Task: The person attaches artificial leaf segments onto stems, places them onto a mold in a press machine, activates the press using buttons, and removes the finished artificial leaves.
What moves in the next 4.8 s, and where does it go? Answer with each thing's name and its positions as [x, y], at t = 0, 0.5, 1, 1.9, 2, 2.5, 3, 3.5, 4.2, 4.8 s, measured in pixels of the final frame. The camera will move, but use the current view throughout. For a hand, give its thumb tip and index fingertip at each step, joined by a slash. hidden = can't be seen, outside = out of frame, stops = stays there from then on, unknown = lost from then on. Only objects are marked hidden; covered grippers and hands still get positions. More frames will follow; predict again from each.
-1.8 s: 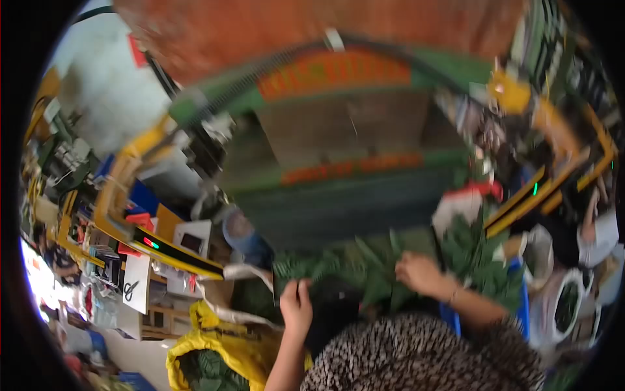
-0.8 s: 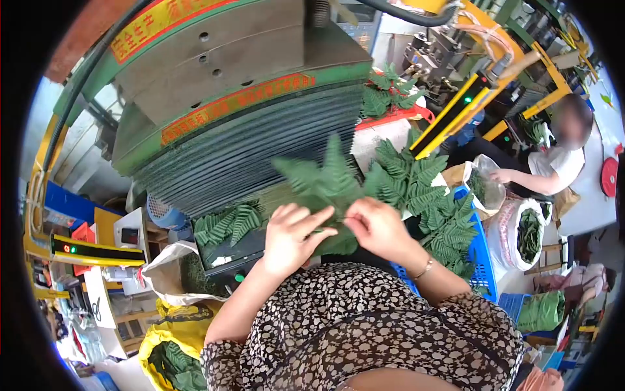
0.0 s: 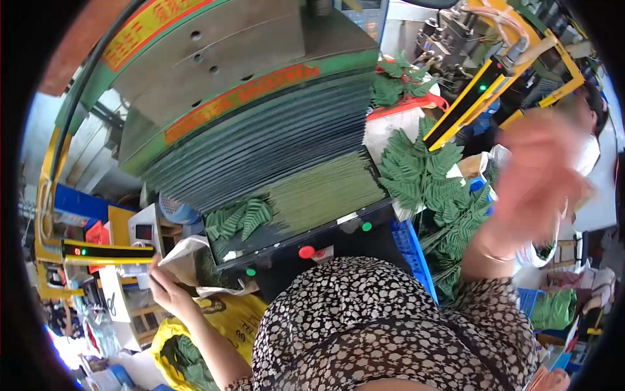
bunch of green leaf segments: hidden hidden hidden [266, 248] [262, 241] [252, 206] hidden hidden hidden [197, 156]
green leaf segment: hidden hidden hidden hidden hidden [280, 191] [286, 154] [288, 97] hidden hidden

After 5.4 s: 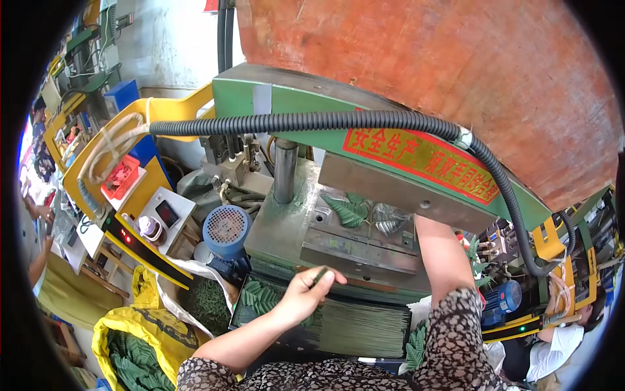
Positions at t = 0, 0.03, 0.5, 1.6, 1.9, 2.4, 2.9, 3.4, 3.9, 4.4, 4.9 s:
bunch of green leaf segments: [317, 280] [318, 283] [327, 286] [355, 290] [351, 294] [345, 304] [330, 252] [352, 223] [386, 218] [346, 224] hidden
green leaf segment: hidden hidden hidden hidden hidden hidden [398, 230] [403, 223] [400, 238] [397, 249] [397, 249]
left hand: [333, 276]/[344, 280] [335, 278]/[345, 280] [338, 270]/[345, 275] [348, 284]/[352, 282] [348, 285]/[357, 277] [352, 294]/[353, 295] [349, 246]/[354, 253] [384, 225]/[384, 224] [420, 226]/[414, 230] [354, 230]/[337, 229] [269, 353]/[257, 352]
right hand: [396, 178]/[400, 174] [395, 177]/[399, 172] [387, 178]/[391, 170] [407, 192]/[415, 180] [398, 190]/[406, 178] [369, 278]/[372, 276] [409, 214]/[407, 207] [405, 212]/[402, 204] [397, 224]/[396, 214] [391, 172]/[395, 166] [387, 342]/[384, 335]

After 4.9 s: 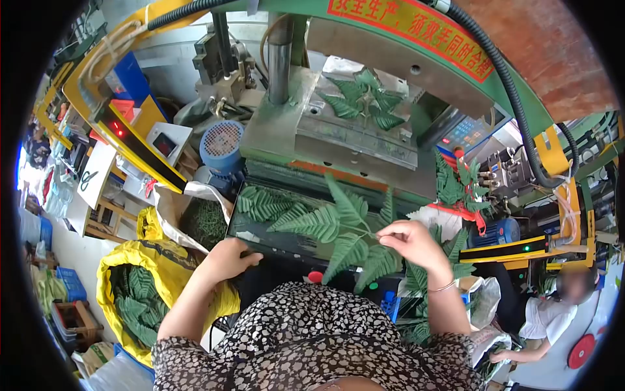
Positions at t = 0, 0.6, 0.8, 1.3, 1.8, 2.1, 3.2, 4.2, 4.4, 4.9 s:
green fern sprig: [350, 233] [336, 252] [336, 252] [336, 252] [336, 252] [336, 252] [336, 252] [358, 240] [435, 257] [440, 263]
thin green wire stem: hidden hidden hidden hidden [316, 216] [386, 215] [401, 86] hidden hidden hidden
left hand: [262, 257]/[251, 258] [254, 262]/[245, 263] [254, 262]/[245, 263] [243, 256]/[238, 258] [238, 253]/[240, 254] [232, 249]/[237, 257] [220, 215]/[226, 219] [332, 237]/[332, 233] [241, 201]/[235, 205] [205, 206]/[209, 207]
right hand: [385, 242]/[383, 234] [371, 286]/[382, 290] [371, 286]/[382, 291] [335, 245]/[340, 245] [326, 219]/[329, 217] [413, 206]/[418, 201] [414, 108]/[423, 98] [371, 262]/[376, 259] [427, 278]/[429, 280] [437, 277]/[438, 283]

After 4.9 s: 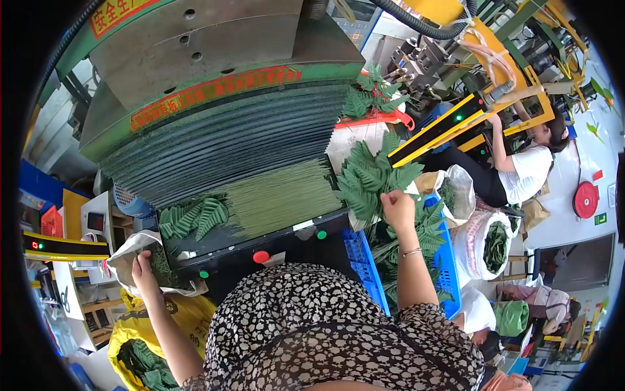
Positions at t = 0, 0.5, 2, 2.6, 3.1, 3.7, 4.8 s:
green fern sprig: [376, 179] [378, 176] [348, 183] stops
bunch of green leaf segments: hidden hidden [203, 215] [200, 165] [202, 117] [190, 78] hidden
green leaf segment: hidden hidden [264, 256] [230, 140] [257, 122] [259, 101] hidden
left hand: [138, 253]/[144, 252] [187, 243]/[196, 244] [201, 196]/[215, 195] [155, 204]/[163, 198] [194, 104]/[183, 111] [191, 82]/[180, 76] [177, 50]/[177, 39]
right hand: [383, 193]/[388, 199] [381, 192]/[385, 195] [276, 228]/[278, 226] [251, 143]/[250, 144] [236, 96]/[234, 91] [246, 72]/[246, 68] [253, 11]/[261, 1]

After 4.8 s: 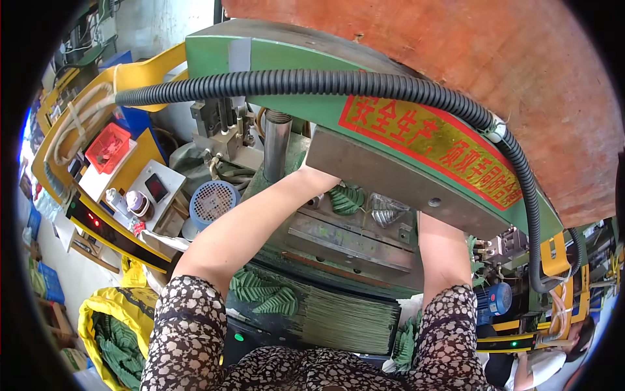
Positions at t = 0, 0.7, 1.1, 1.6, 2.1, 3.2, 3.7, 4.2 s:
bunch of green leaf segments: hidden [324, 275] [321, 276] [316, 287] [329, 279] [368, 219] hidden hidden
green leaf segment: hidden hidden hidden [391, 200] [388, 186] stops
left hand: [357, 158]/[361, 144] [328, 282]/[343, 271] [336, 256]/[342, 261] [331, 269]/[342, 263] [338, 273]/[350, 277] [369, 219]/[359, 219] [333, 263]/[317, 257] [235, 345]/[224, 342]
right hand: [419, 148]/[429, 140] [401, 161]/[413, 149] [388, 175]/[398, 160] [404, 184]/[411, 181] [379, 209]/[383, 201] [398, 215]/[398, 208] [408, 173]/[411, 166] [383, 345]/[384, 341]

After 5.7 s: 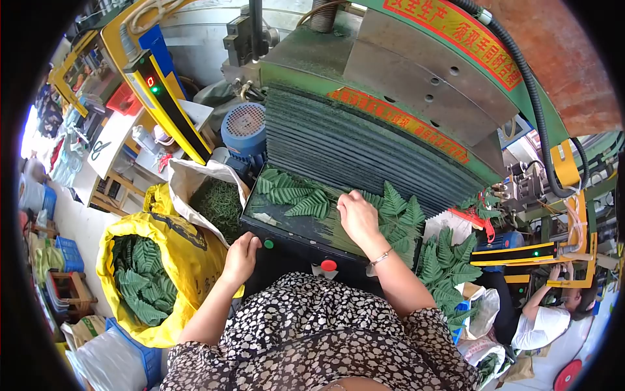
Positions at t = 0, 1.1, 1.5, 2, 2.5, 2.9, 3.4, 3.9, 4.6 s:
green fern sprig: [393, 217] [393, 217] [393, 217] [393, 217] [388, 218] [385, 208] [451, 262] stops
thin green wire stem: [338, 201] [532, 179] [506, 140] [452, 84] hidden hidden hidden hidden hidden
bunch of green leaf segments: hidden hidden hidden hidden hidden hidden hidden [293, 235] [324, 238]
left hand: [256, 238]/[254, 245] [245, 219]/[249, 225] [232, 216]/[238, 222] [237, 192]/[246, 197] [284, 200]/[287, 203] [383, 238]/[390, 234] [215, 186]/[216, 187] [297, 202]/[306, 208] [338, 220]/[347, 226]
right hand: [341, 207]/[343, 206] [553, 194]/[553, 190] [524, 241]/[530, 242] [451, 119]/[468, 104] [408, 232]/[408, 230] [394, 249]/[399, 247] [441, 278]/[443, 281] [443, 277]/[447, 280] [351, 221]/[354, 218]

